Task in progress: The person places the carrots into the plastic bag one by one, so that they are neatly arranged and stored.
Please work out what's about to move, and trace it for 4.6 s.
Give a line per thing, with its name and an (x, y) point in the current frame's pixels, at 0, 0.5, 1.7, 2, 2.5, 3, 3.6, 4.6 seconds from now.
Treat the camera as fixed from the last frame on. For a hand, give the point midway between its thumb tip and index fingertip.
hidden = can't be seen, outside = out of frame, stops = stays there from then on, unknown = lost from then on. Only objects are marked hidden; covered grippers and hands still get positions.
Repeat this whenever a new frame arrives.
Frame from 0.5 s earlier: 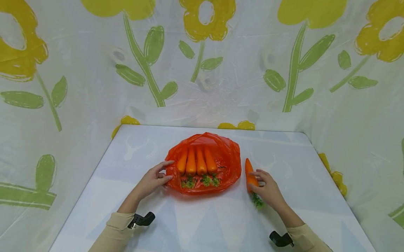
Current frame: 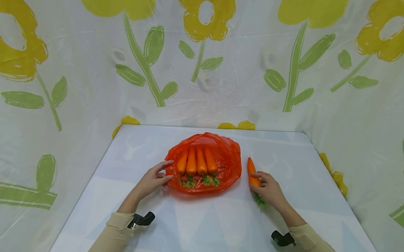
orange carrot with green leaves: (254, 178) (264, 177) (264, 177) (264, 177) (263, 175) (262, 173) (260, 172) (256, 169)
right hand: (250, 182) (260, 179) (261, 179) (261, 178) (261, 177) (261, 175) (258, 174) (253, 173)

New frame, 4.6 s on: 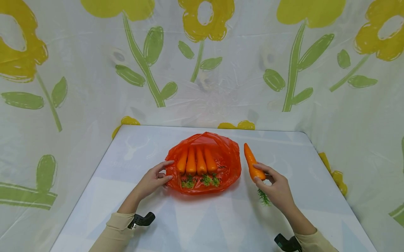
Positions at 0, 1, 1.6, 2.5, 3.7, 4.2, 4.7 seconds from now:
orange carrot with green leaves: (255, 169) (242, 171) (232, 171) (220, 167) (219, 160) stops
right hand: (253, 172) (241, 176) (230, 174) (217, 166) (214, 159) stops

